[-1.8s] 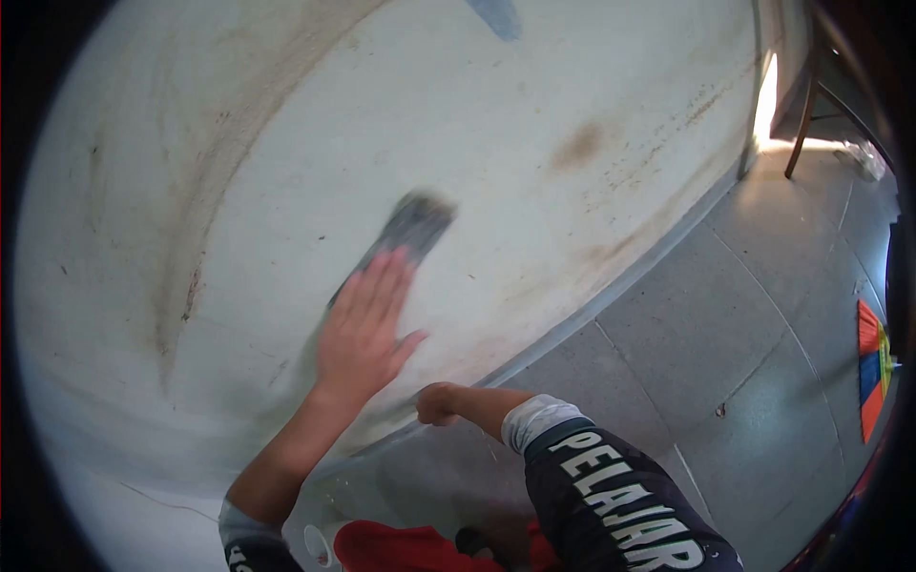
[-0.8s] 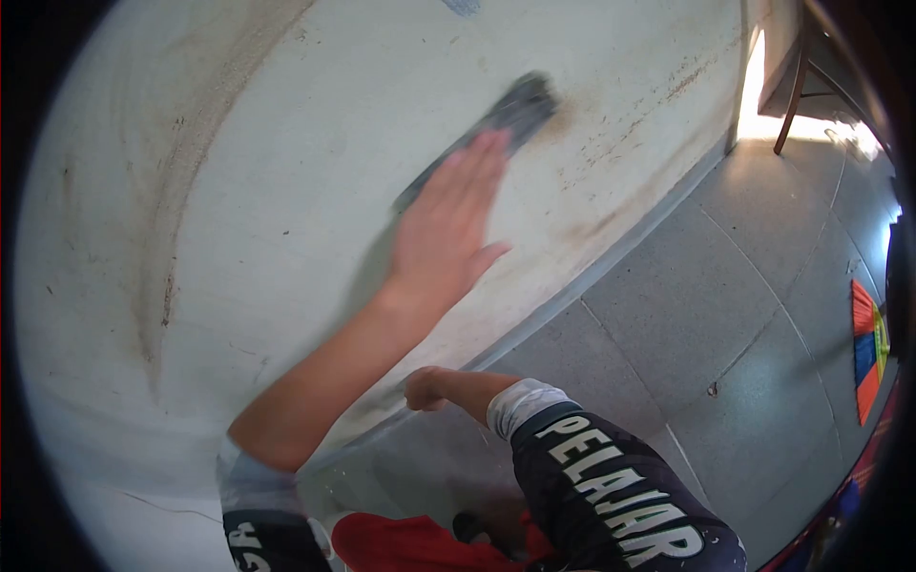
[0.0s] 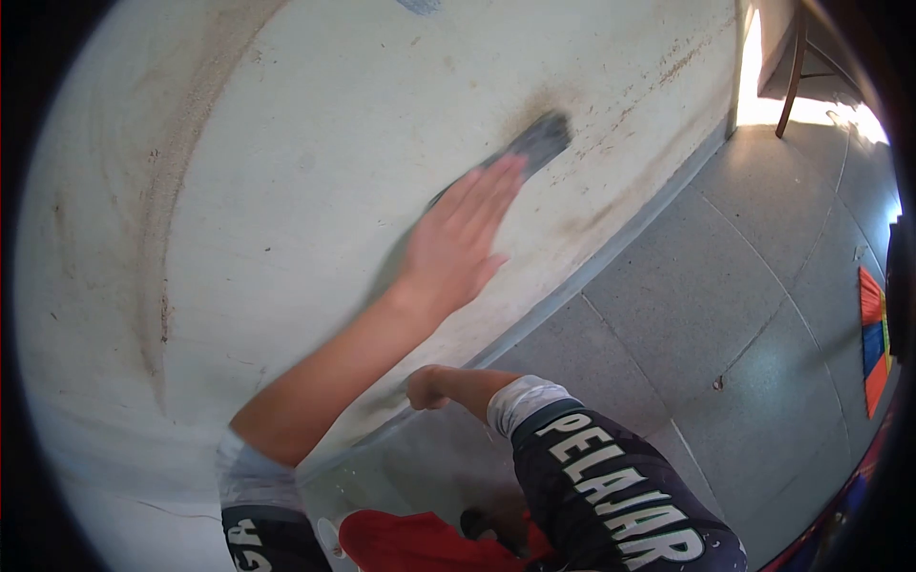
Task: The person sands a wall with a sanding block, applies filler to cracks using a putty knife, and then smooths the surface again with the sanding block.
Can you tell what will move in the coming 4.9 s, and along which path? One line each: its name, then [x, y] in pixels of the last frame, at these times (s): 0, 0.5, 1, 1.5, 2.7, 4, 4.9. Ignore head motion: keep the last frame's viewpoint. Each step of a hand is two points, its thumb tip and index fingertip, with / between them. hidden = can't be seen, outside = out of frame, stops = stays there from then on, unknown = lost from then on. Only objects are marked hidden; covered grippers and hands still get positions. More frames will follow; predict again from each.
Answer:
gray sanding block: [507, 163] [456, 199] [575, 78] [532, 133] [430, 219] [550, 90] [457, 200]
left hand: [506, 251]/[516, 174] [474, 285]/[471, 203] [573, 173]/[574, 95] [544, 226]/[543, 144] [454, 299]/[447, 219] [553, 194]/[557, 109] [469, 287]/[469, 209]

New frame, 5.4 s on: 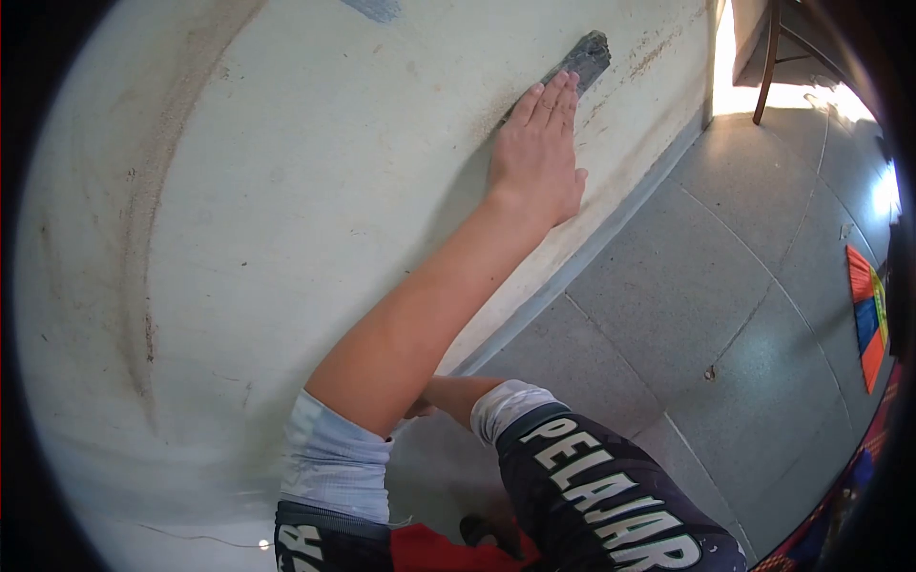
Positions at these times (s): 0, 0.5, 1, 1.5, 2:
gray sanding block: [563, 79] [450, 163] [395, 224] outside [345, 183]
left hand: [568, 173]/[567, 99] [484, 253]/[462, 170] [443, 291]/[415, 216] [562, 98]/[525, 10] [395, 284]/[356, 193]

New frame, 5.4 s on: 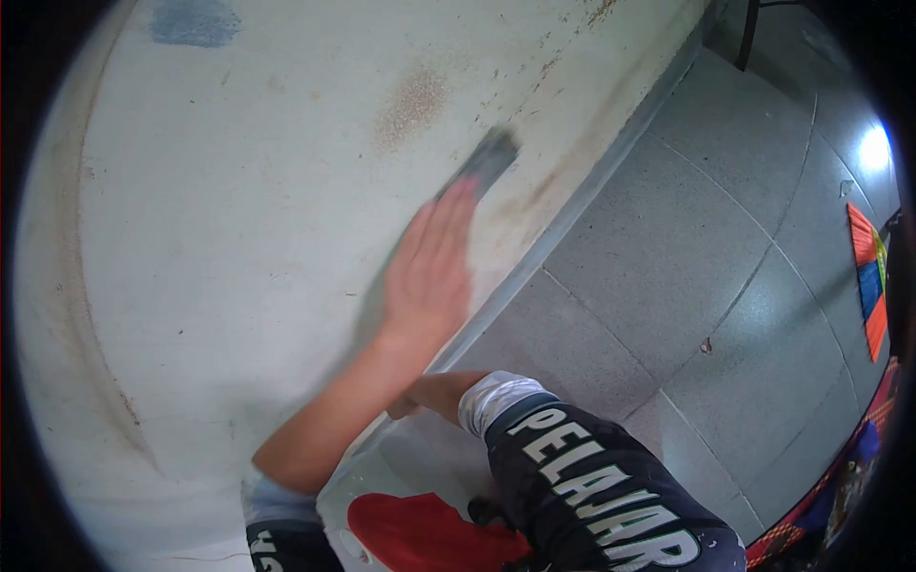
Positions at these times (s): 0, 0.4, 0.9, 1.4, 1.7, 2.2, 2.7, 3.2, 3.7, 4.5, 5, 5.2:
gray sanding block: [467, 180] [538, 109] [380, 256] [290, 389] [292, 376] [250, 379] [231, 403] [201, 427] [181, 451] [261, 415] [217, 436] [252, 428]
left hand: [474, 262]/[472, 189] [509, 183]/[526, 124] [383, 315]/[389, 287] [311, 432]/[293, 414] [349, 474]/[333, 451] [402, 524]/[395, 510] [401, 524]/[409, 504] [410, 491]/[417, 474] [428, 494]/[433, 477] [407, 491]/[412, 469] [416, 502]/[428, 480] [415, 507]/[423, 481]

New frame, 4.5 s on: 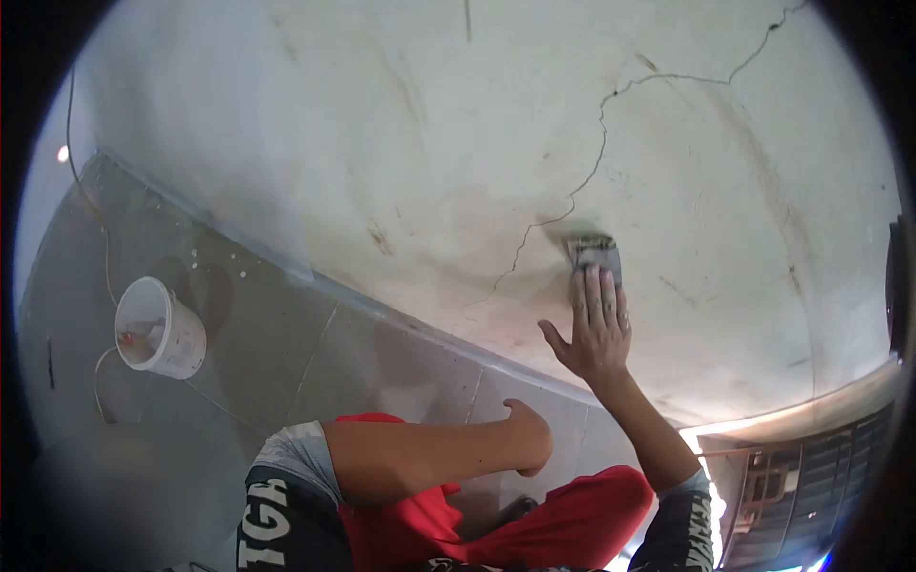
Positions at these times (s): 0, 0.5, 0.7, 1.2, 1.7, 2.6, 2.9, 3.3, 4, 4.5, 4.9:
gray sanding block: [597, 279] [572, 174] [566, 249] [509, 251] [457, 47] [421, 258] [520, 307] [402, 245] [393, 240] [533, 307] [413, 250]
left hand: [523, 463]/[522, 445] [531, 480]/[536, 467] [523, 484]/[531, 464] [522, 477]/[529, 458] [521, 488]/[526, 467] [526, 478]/[525, 456] [526, 476]/[520, 458] [525, 473]/[521, 454] [516, 473]/[509, 454] [523, 490]/[522, 462] [518, 488]/[514, 460]
right hand: [544, 306]/[576, 255] [507, 247]/[544, 180] [518, 292]/[545, 234] [467, 289]/[491, 234] [387, 170]/[418, 68] [440, 316]/[420, 264] [527, 351]/[508, 307] [426, 301]/[400, 253] [420, 299]/[392, 249] [526, 345]/[515, 305] [437, 301]/[410, 253]

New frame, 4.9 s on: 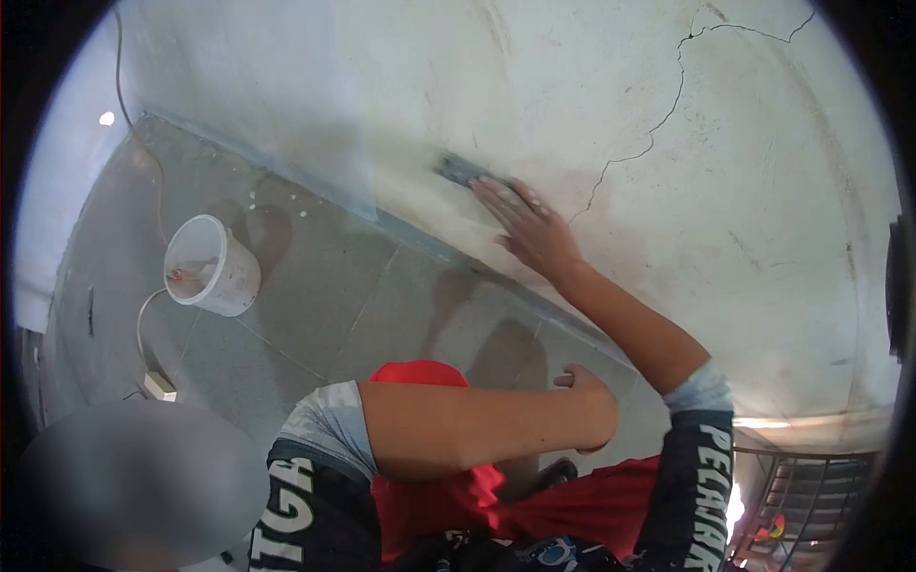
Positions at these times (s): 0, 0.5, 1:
gray sanding block: [485, 184] [571, 180] [670, 228]
right hand: [506, 239]/[483, 186] [578, 250]/[559, 182] [648, 277]/[650, 217]

